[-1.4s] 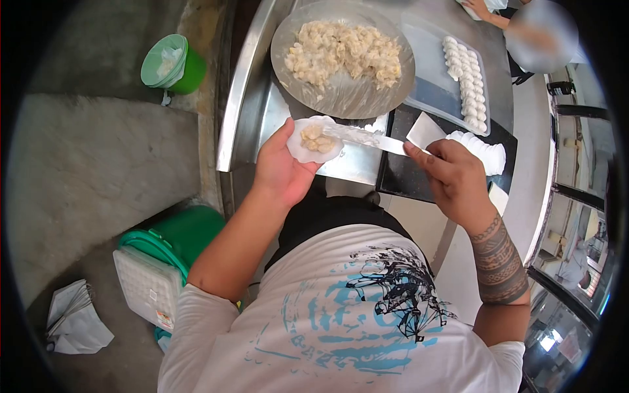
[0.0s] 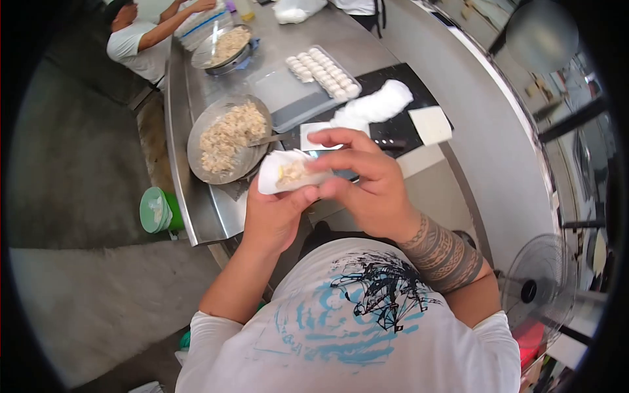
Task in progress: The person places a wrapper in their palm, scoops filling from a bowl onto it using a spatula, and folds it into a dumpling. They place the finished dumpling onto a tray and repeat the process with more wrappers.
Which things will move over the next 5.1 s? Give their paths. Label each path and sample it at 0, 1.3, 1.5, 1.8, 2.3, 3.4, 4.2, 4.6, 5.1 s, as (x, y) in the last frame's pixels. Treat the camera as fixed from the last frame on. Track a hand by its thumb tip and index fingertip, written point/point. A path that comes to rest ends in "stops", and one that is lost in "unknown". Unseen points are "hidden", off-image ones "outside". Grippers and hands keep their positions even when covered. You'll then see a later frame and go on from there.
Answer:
white dumpling wrapper: (291, 172) (487, 287) (493, 283) (492, 286) (467, 282) (350, 238) (241, 186) (275, 140) (332, 97)
left hand: (316, 191)/(300, 153) (490, 300)/(487, 264) (496, 297)/(492, 271) (495, 298)/(494, 270) (471, 296)/(474, 271) (348, 248)/(337, 227) (241, 191)/(232, 180) (262, 145)/(285, 138) (337, 102)/(327, 87)
right hand: (317, 197)/(314, 165) (505, 284)/(505, 278) (507, 284)/(509, 281) (509, 281)/(508, 276) (481, 276)/(482, 271) (356, 229)/(357, 225) (239, 180)/(238, 173) (288, 142)/(271, 131) (362, 97)/(361, 100)

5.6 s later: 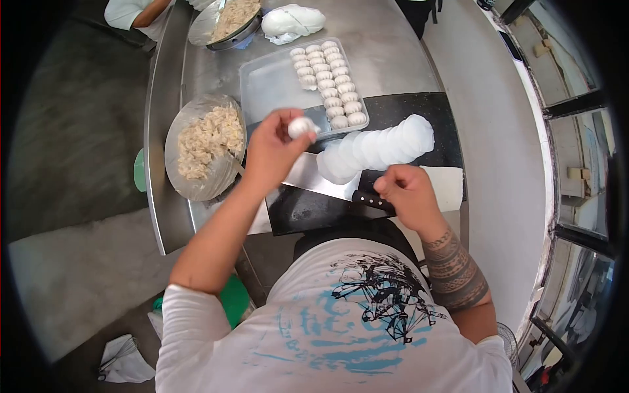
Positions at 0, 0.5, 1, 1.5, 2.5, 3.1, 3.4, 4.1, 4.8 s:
flat metal spatula: (237, 164) (237, 164) (237, 164) (237, 164) (237, 164) (229, 166) (233, 148) (250, 163) (233, 214)
white dumpling wrapper: (302, 128) (310, 88) stops
white dumpling wrapper: (416, 135) (416, 135) (416, 135) (406, 136) (443, 140) (244, 262) (173, 237) (209, 217) (200, 226)
left hand: (312, 136)/(302, 114) (315, 95)/(310, 82) (305, 106)/(297, 71) (310, 212)/(303, 187) (310, 223)/(306, 203) (229, 263)/(230, 248) (166, 237)/(172, 226) (191, 210)/(204, 204) (178, 220)/(194, 211)
right hand: (372, 182)/(386, 196) (409, 209)/(417, 219) (430, 173)/(434, 173) (399, 130)/(410, 129) (454, 138)/(454, 123) (220, 190)/(219, 185) (218, 174)/(221, 169) (235, 176)/(232, 171) (235, 230)/(212, 224)

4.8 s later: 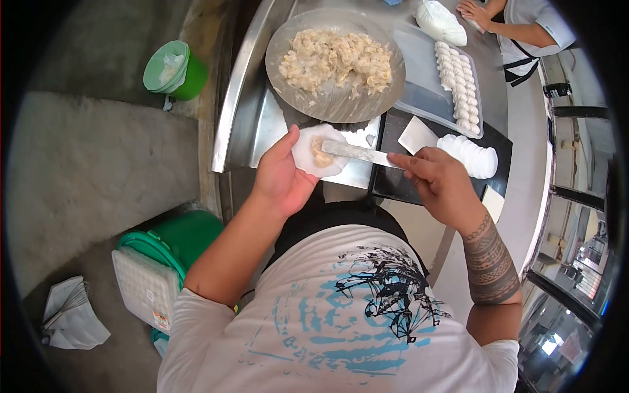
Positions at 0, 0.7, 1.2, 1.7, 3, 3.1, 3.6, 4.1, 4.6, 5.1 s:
flat metal spatula: (364, 154) (379, 108) (355, 149) (360, 136) hidden hidden hidden hidden (389, 109) (389, 109)
white dumpling wrapper: (319, 150) (302, 151) (304, 149) (300, 151) (497, 310) (501, 341) (491, 371) (495, 363) (506, 336) (511, 277)
left hand: (293, 126)/(327, 126) (286, 131)/(303, 130) (281, 128)/(307, 125) (279, 131)/(304, 129) (475, 314)/(489, 287) (486, 337)/(498, 310) (479, 376)/(494, 353) (482, 366)/(499, 350) (489, 336)/(502, 323) (486, 280)/(500, 260)
right hand: (419, 177)/(396, 158) (409, 127)/(396, 115) (417, 169)/(384, 150) (414, 158)/(388, 141) (486, 318)/(491, 311) (488, 349)/(505, 338) (482, 371)/(486, 368) (491, 360)/(494, 357) (500, 333)/(504, 330) (507, 277)/(511, 275)

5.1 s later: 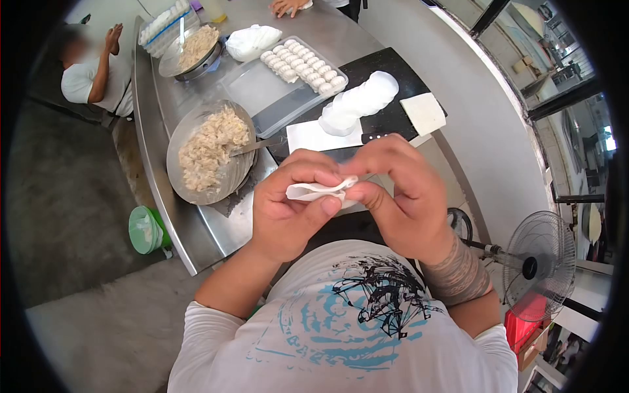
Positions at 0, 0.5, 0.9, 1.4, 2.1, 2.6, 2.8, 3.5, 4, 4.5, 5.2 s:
white dumpling wrapper: (322, 191) (276, 186) (276, 164) (314, 125) (344, 92) (322, 95) (300, 81) (294, 78) stops
left hand: (338, 209)/(327, 182) (282, 193)/(270, 170) (275, 165)/(264, 146) (307, 134)/(297, 120) (334, 96)/(339, 90) (331, 96)/(316, 89) (306, 84)/(296, 77) (305, 88)/(281, 67) (327, 142)/(312, 125) (338, 157)/(326, 141) (339, 163)/(328, 145)
right hand: (349, 187)/(354, 180) (295, 181)/(294, 170) (289, 157)/(285, 148) (322, 116)/(319, 109) (358, 92)/(353, 85) (404, 106)/(390, 81) (412, 119)/(400, 98) (407, 99)/(408, 97) (384, 94)/(387, 92) (384, 93)/(387, 90) (388, 92)/(390, 87)

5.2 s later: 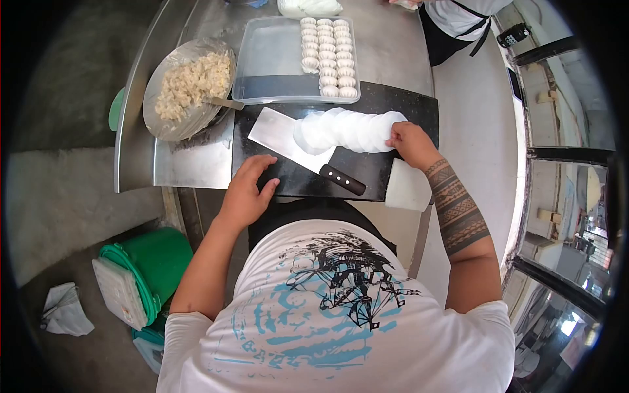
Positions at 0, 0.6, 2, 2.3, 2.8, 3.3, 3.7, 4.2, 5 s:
flat metal spatula: (225, 102) (225, 102) (206, 124) (181, 150) (175, 159) (157, 157) (203, 105) (216, 109) (216, 109)
white dumpling wrapper: (391, 129) (390, 102) (165, 159) (162, 158) (141, 164) (129, 164) (119, 161) (106, 196) (237, 337)
left hand: (274, 182)/(274, 159) (249, 165)/(247, 140) (159, 149)/(172, 146) (153, 146)/(170, 140) (134, 153)/(150, 145) (121, 155)/(136, 145) (106, 153)/(124, 140) (133, 210)/(133, 165) (263, 344)/(256, 301)
right hand: (391, 142)/(398, 140) (398, 93)/(399, 82) (202, 126)/(200, 122) (189, 157)/(178, 152) (186, 173)/(166, 160) (165, 157)/(150, 154) (197, 118)/(194, 106) (126, 217)/(127, 187) (276, 314)/(282, 304)

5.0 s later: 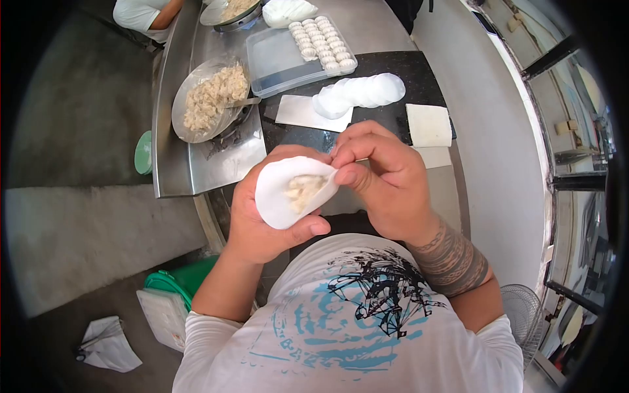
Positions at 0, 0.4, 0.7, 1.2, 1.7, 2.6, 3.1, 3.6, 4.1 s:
white dumpling wrapper: (295, 191) (291, 193) (252, 182) (196, 155) (176, 139) (177, 136) (191, 126) (258, 92) (305, 57)
left hand: (327, 224)/(310, 158) (315, 216)/(298, 173) (273, 201)/(262, 170) (210, 164)/(203, 145) (180, 145)/(174, 127) (177, 142)/(176, 129) (188, 133)/(189, 116) (242, 93)/(266, 84) (306, 62)/(301, 53)
right hand: (333, 176)/(338, 166) (326, 182)/(329, 176) (280, 173)/(283, 164) (213, 144)/(217, 138) (191, 134)/(194, 128) (184, 131)/(187, 126) (194, 119)/(197, 117) (272, 132)/(274, 55) (413, 132)/(409, 119)

